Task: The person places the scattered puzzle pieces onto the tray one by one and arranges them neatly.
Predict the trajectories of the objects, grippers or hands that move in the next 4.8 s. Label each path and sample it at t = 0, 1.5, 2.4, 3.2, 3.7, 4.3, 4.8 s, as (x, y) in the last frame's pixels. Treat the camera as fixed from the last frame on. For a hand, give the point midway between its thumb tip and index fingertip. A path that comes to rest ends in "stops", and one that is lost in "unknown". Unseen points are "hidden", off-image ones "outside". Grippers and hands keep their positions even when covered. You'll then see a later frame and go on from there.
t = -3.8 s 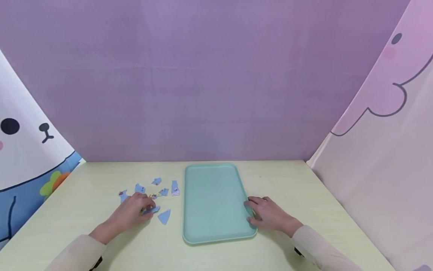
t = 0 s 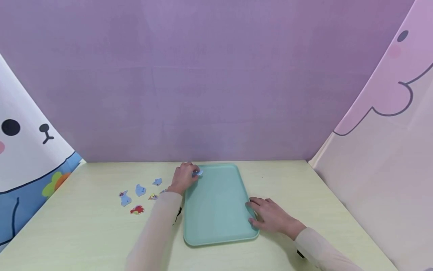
left hand: (197, 174) (196, 174) (178, 180) (177, 189) (176, 190) (175, 190) (175, 186)

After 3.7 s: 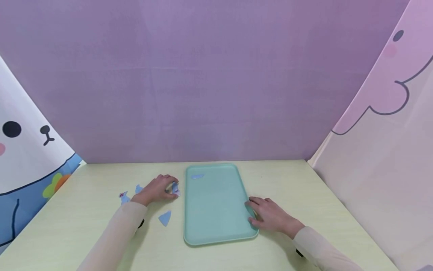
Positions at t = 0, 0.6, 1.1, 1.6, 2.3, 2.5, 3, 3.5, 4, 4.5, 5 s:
blue and pink oblong puzzle piece: (175, 189) (175, 189) (174, 185) (183, 183) (196, 184) (200, 184) (206, 183) (210, 180) (212, 176) stops
left hand: (175, 190) (175, 190) (174, 186) (183, 183) (197, 185) (200, 185) (206, 183) (210, 180) (212, 176) stops

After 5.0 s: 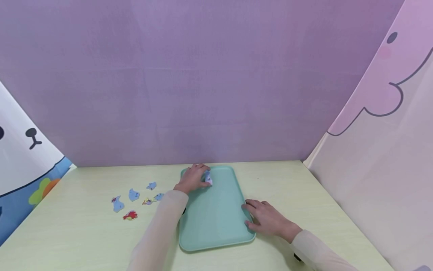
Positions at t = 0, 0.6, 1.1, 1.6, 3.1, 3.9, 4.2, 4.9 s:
left hand: (209, 178) (208, 178) (207, 176) (203, 179) (182, 201) (164, 218) (161, 223) (160, 225)

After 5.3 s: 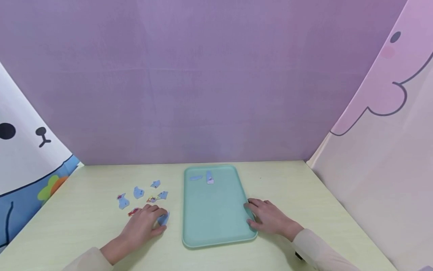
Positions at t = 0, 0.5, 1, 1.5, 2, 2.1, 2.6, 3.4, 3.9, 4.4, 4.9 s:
triangular blue puzzle piece: (164, 219) (167, 218) (169, 211) (182, 204) (195, 203) (198, 202) (209, 196) (218, 181) (220, 176) stops
left hand: (164, 222) (167, 221) (169, 213) (182, 206) (196, 205) (198, 205) (210, 199) (219, 184) (220, 178) stops

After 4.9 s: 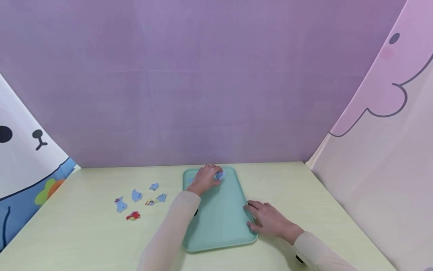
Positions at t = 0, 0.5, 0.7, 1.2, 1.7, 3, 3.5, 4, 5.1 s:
left hand: (220, 177) (221, 178) (220, 178) (221, 178) (223, 177) (215, 180) (203, 184) (192, 189) (164, 197)

